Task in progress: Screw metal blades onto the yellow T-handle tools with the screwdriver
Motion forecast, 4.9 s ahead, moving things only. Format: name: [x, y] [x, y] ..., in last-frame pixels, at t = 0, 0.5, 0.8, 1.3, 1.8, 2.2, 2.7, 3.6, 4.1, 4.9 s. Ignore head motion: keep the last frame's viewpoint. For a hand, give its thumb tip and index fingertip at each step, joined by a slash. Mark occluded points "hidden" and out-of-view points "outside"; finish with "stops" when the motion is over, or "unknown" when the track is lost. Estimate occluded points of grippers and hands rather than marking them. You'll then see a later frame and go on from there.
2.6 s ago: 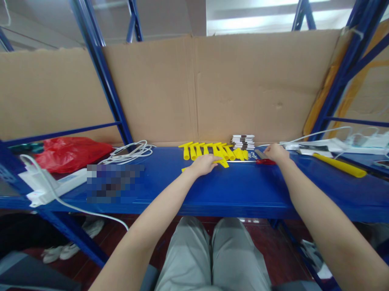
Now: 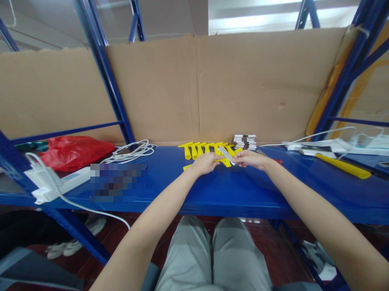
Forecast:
metal scraper blade: [227, 155] [228, 156] [228, 156] [228, 156] [229, 156] [229, 158] [234, 163] [236, 163] [229, 161] [229, 160]
left hand: [218, 162]/[224, 158] [218, 161]/[223, 157] [218, 161]/[224, 156] [218, 161]/[227, 156] [219, 160]/[228, 156] [220, 162]/[229, 156] [224, 165]/[232, 160] [225, 165]/[233, 159] [221, 164]/[227, 159] [221, 163]/[227, 157]
right hand: [230, 162]/[233, 164] [228, 160]/[232, 165] [226, 161]/[233, 167] [227, 162]/[231, 164] [227, 160]/[232, 164] [228, 162]/[234, 166] [229, 155]/[232, 157] [229, 154]/[234, 157] [242, 151]/[241, 154] [240, 158]/[245, 159]

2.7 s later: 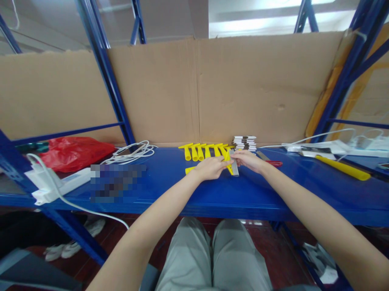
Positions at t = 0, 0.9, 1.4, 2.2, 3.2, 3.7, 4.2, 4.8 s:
yellow plastic clamp plate: hidden hidden hidden [243, 154] [243, 150] [241, 144] [248, 153] [239, 156]
right hand: [229, 156]/[232, 158] [229, 156]/[234, 158] [242, 152]/[241, 155] [240, 159]/[245, 160] [250, 152]/[249, 153] [249, 141]/[247, 143] [244, 148]/[241, 147] [237, 155]/[235, 153]

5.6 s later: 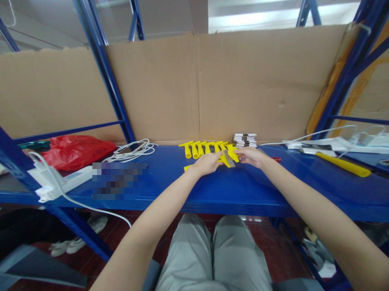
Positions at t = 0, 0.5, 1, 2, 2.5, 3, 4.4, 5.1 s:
yellow plastic clamp plate: [233, 154] [229, 160] stops
right hand: [232, 153]/[233, 151] [228, 156]/[230, 156] [228, 156]/[230, 157] [228, 158]/[231, 156] [227, 158]/[231, 158] [229, 159]/[232, 159] [225, 160]/[231, 161] [226, 163]/[229, 163]

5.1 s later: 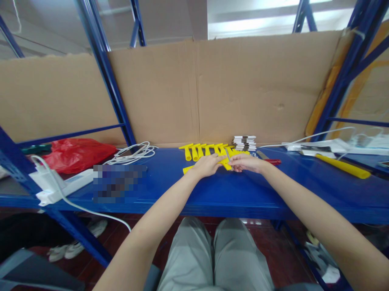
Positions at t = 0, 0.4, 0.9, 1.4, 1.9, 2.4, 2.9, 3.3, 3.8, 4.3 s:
metal scraper blade: [230, 159] [230, 159] [231, 162] [234, 166] stops
yellow plastic clamp plate: [227, 162] [227, 162] [228, 164] [230, 166] stops
left hand: [220, 163]/[225, 156] [221, 164]/[227, 158] [223, 166]/[228, 160] [224, 168]/[231, 163] [226, 170]/[232, 165] [227, 170]/[232, 165] [226, 170]/[232, 166] [226, 170]/[232, 166] [226, 170]/[232, 166] [226, 168]/[232, 163]
right hand: [226, 165]/[229, 166] [239, 155]/[239, 157] [250, 158]/[250, 160] [250, 159]/[250, 160] [251, 159]/[251, 161] [232, 158]/[233, 159] [232, 158]/[232, 161] [232, 158]/[231, 161] [232, 158]/[230, 160] [231, 154]/[227, 147]

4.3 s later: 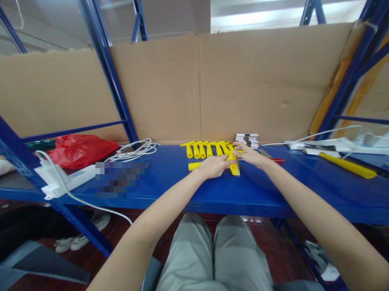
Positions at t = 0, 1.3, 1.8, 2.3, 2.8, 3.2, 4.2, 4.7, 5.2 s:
yellow T-handle scraper body: [216, 166] [212, 162] [212, 163] [213, 163] [213, 163] [211, 160] [208, 171] stops
metal scraper blade: [238, 165] [234, 160] hidden hidden hidden hidden hidden hidden [222, 149]
yellow plastic clamp plate: [234, 165] [230, 160] [232, 162] [232, 162] [232, 162] [229, 156] [219, 153] stops
left hand: [227, 165]/[234, 161] [221, 161]/[227, 155] [222, 162]/[230, 156] [222, 161]/[230, 156] [222, 162]/[230, 156] [219, 158]/[228, 151] [222, 160]/[221, 161] stops
right hand: [232, 152]/[229, 144] [250, 150]/[247, 153] [259, 155]/[257, 156] [258, 156]/[257, 158] [258, 157]/[258, 158] [257, 154]/[257, 157] [230, 155]/[230, 156] [228, 159]/[228, 160] [227, 159]/[227, 156]

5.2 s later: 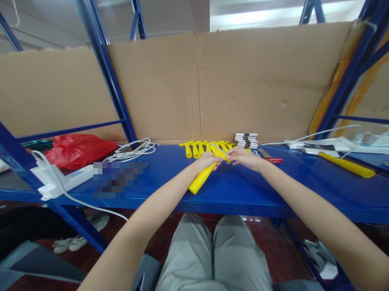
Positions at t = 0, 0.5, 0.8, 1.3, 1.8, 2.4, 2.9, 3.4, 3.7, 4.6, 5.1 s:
yellow T-handle scraper body: [207, 171] [206, 171] [206, 170] [206, 171] [206, 170] [206, 170] [206, 170] [205, 169] [206, 170] [203, 164] [203, 164]
metal scraper blade: [221, 149] [221, 150] [221, 149] [221, 148] [221, 148] [220, 148] [220, 148] [217, 146] [216, 146] [215, 137] [215, 137]
yellow plastic clamp plate: [219, 153] [220, 153] [220, 152] [220, 151] [219, 151] [219, 151] [218, 151] [216, 150] [216, 150] [214, 142] [215, 142]
left hand: [222, 160]/[220, 164] [224, 160]/[220, 163] [224, 159]/[219, 163] [223, 159]/[220, 162] [223, 158]/[219, 162] [223, 158]/[219, 161] [222, 158]/[219, 161] [221, 157]/[218, 159] [222, 156]/[219, 159] [222, 149]/[215, 155] [221, 150]/[214, 157]
right hand: [226, 159]/[226, 156] [227, 160]/[227, 157] [226, 159]/[227, 156] [226, 158]/[226, 155] [226, 159]/[227, 155] [224, 158]/[225, 155] [225, 159]/[226, 154] [224, 153]/[226, 155] [226, 152]/[227, 155] [229, 145]/[228, 147] [228, 145]/[228, 148]

